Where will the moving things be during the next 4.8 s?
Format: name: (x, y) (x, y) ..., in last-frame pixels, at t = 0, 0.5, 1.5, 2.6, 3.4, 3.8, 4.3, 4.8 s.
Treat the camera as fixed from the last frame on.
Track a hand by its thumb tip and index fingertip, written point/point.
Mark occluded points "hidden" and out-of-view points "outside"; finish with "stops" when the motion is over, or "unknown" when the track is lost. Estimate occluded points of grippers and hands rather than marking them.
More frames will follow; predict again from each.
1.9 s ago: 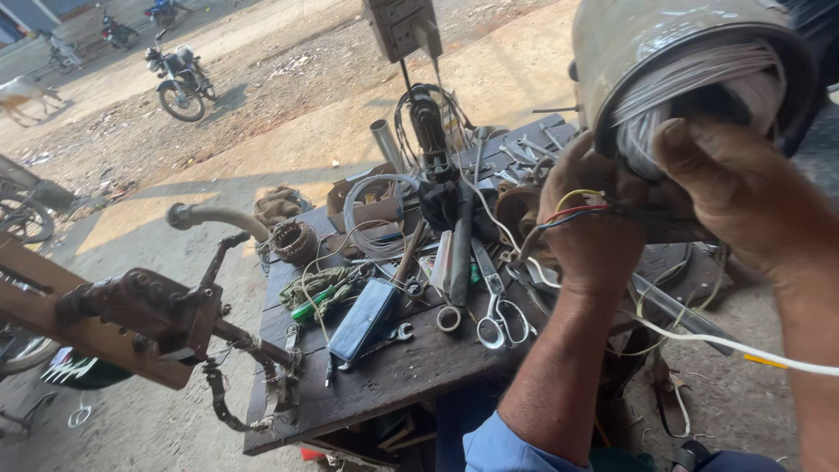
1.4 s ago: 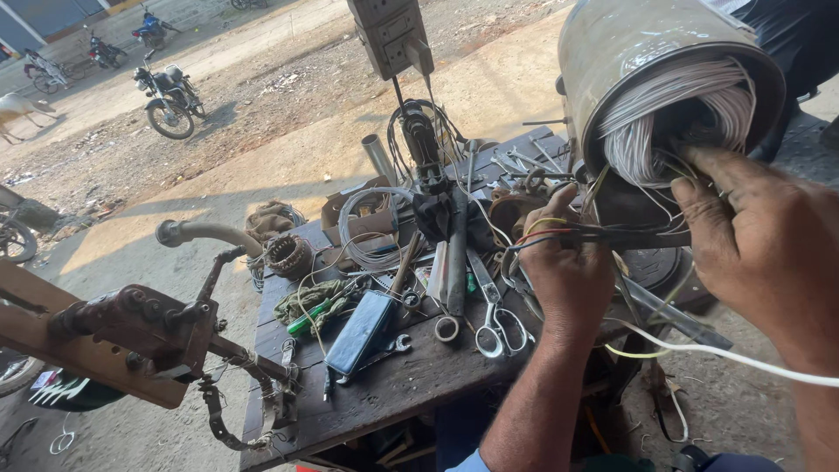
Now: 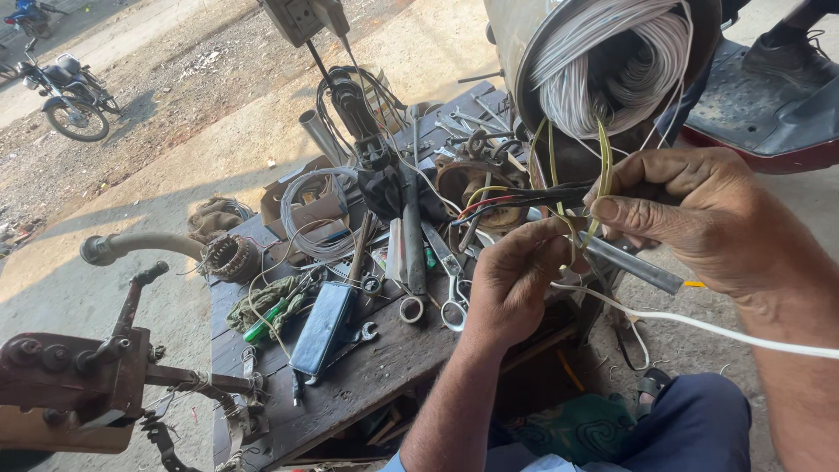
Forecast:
yellow binding strip: (600, 190) (594, 205) (649, 209) (570, 220) (526, 151) (518, 134) (524, 152) (647, 147)
left hand: (557, 246)/(571, 231) (562, 244)/(563, 229) (483, 268)/(492, 261) (506, 226)/(511, 232) (474, 169)/(489, 177) (451, 154)/(463, 157) (448, 173)/(460, 174) (593, 90)/(600, 108)
right hand: (607, 210)/(602, 207) (613, 214)/(605, 217) (708, 343)/(689, 309) (654, 246)/(640, 232) (566, 183)/(560, 149) (545, 186)/(548, 152) (575, 165)/(577, 152) (530, 174)/(575, 120)

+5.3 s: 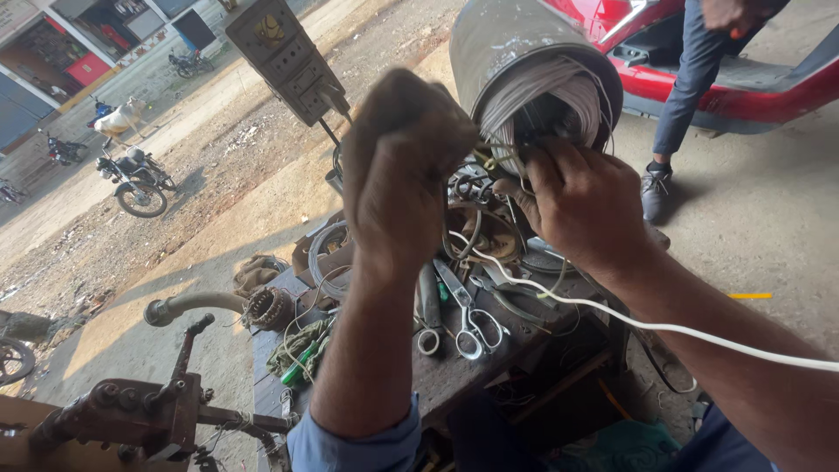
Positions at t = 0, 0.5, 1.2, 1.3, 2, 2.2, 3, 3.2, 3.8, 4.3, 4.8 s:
yellow binding strip: (496, 155) (509, 180) (574, 192) (563, 215) (583, 224) (599, 228) (589, 251) (617, 255) (570, 236) (515, 236) (514, 239)
left hand: (433, 135)/(451, 127) (447, 185)/(461, 194) (566, 124)/(572, 151) (557, 160)/(555, 187) (557, 187)/(546, 204) (548, 217)/(540, 223) (555, 236)/(543, 253) (577, 213)/(573, 236) (575, 303)/(567, 304) (540, 342)/(539, 336) (509, 346)/(511, 336)
right hand: (497, 184)/(528, 153) (532, 200)/(546, 183) (518, 194)/(533, 168) (505, 191)/(527, 157) (523, 221)/(532, 178) (549, 212)/(541, 158) (578, 185)/(566, 163) (562, 183)/(575, 163) (542, 190)/(542, 155) (625, 170)/(578, 219) (560, 163)/(553, 181)

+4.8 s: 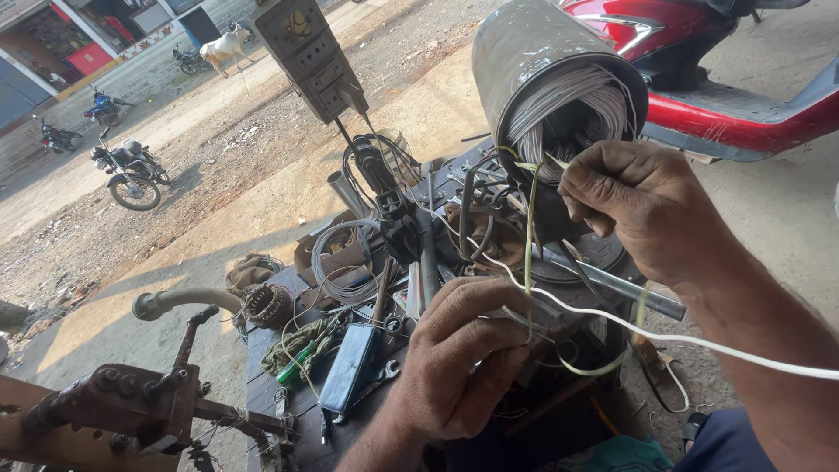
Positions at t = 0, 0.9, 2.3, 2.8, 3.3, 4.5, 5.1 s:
yellow binding strip: (530, 243) (509, 204) (559, 254) (546, 215) (626, 230) (569, 210) (596, 241)
left hand: (523, 348)/(526, 337) (428, 255)/(445, 254) (557, 217)/(550, 237) (663, 330)/(627, 322) (616, 298)/(605, 261) (535, 213)/(549, 209) (547, 198)/(534, 204)
right hand: (576, 172)/(568, 190) (581, 131)/(571, 148) (546, 172)/(563, 150) (536, 184)/(556, 153) (565, 204)/(566, 182) (581, 205)/(582, 165) (567, 180)/(558, 154)

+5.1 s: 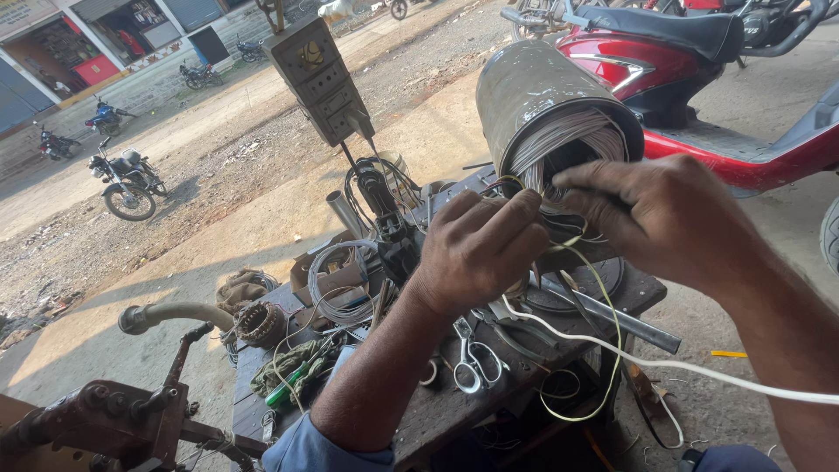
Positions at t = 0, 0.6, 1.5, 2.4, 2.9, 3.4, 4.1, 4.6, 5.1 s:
yellow binding strip: (593, 273) (587, 276) (579, 297) (523, 224) (556, 244) (548, 169) (550, 177) (564, 221) (579, 261)
left hand: (546, 229)/(533, 234) (546, 232)/(528, 231) (547, 249)/(545, 251) (548, 320)/(572, 315) (558, 325)/(574, 347) (507, 306)/(525, 306) (548, 299)/(563, 279) (568, 333)/(580, 261) (536, 282)/(545, 269)
right hand: (566, 212)/(557, 187) (534, 206)/(529, 185) (576, 236)/(577, 216) (603, 299)/(645, 307) (653, 217)/(658, 260) (669, 89)/(679, 133) (676, 73)/(688, 112) (582, 391)/(616, 377) (546, 304)/(530, 225)

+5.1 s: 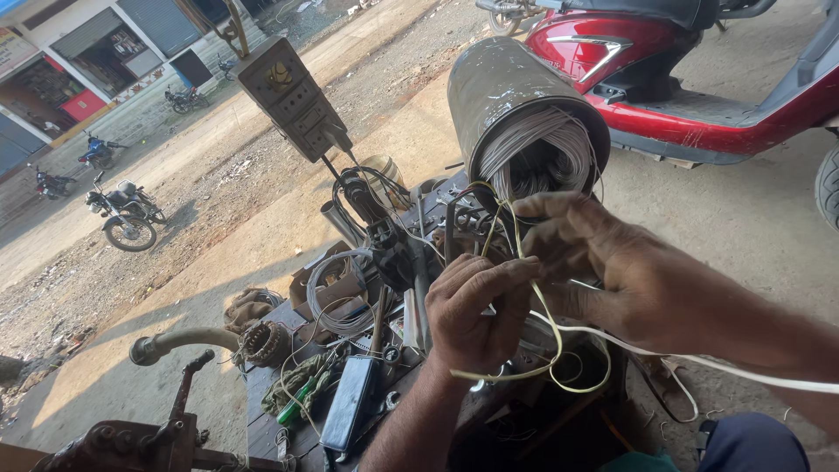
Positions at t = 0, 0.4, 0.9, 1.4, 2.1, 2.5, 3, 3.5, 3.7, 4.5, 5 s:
yellow binding strip: (527, 269) (501, 229) (502, 224) (547, 187) (524, 192) (529, 236) (503, 280) (517, 269) (528, 273) (528, 273) (544, 224)
large metal scissors: (482, 380) (482, 380) (482, 380) (482, 380) (482, 380) (482, 380) (482, 380) (482, 380) (482, 380) (455, 340) (576, 398)
left hand: (525, 277)/(531, 263) (522, 316)/(535, 310) (470, 240)/(474, 233) (426, 263)/(445, 259) (500, 260)/(493, 256) (481, 261)/(474, 267) (522, 279)/(523, 257) (435, 310)/(400, 214) (481, 284)/(457, 204) (607, 236)/(491, 164) (547, 247)/(479, 186)
right hand: (535, 298)/(512, 220) (551, 302)/(531, 275) (586, 241)/(578, 203) (752, 181)/(718, 198) (670, 163)/(664, 184) (707, 283)/(693, 297) (613, 282)/(577, 298) (518, 353)/(528, 338) (527, 335)/(532, 314) (492, 388)/(500, 374) (625, 444)/(643, 439)

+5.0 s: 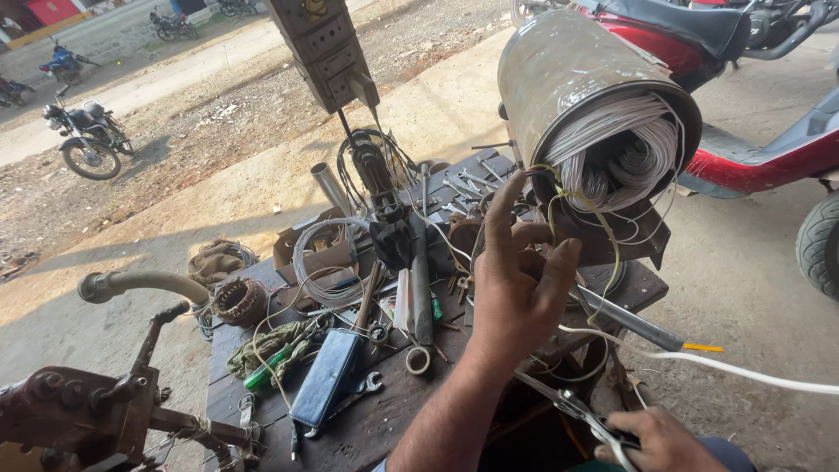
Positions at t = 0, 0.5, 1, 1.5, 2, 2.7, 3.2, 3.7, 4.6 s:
yellow binding strip: (603, 226) (588, 220) (583, 218) (553, 230) (547, 229) (482, 314) (482, 315) (545, 306) (662, 383)
large metal scissors: (577, 410) (732, 410) (741, 358) (655, 294) (650, 288) (597, 352) (607, 362) (547, 342) (544, 336)
left hand: (576, 250)/(517, 172) (606, 270)/(539, 189) (614, 266)/(543, 190) (538, 271)/(539, 251) (521, 262)/(529, 245) (434, 291)/(450, 277) (438, 297)/(452, 280) (512, 277)/(531, 261) (542, 318)/(534, 286)
right hand: (590, 453)/(608, 450) (736, 436)/(718, 422) (746, 421)/(716, 379) (707, 354)/(675, 328) (690, 353)/(691, 347) (618, 400)/(640, 381) (628, 410)/(653, 397) (553, 365)/(574, 345) (739, 308)/(755, 312)

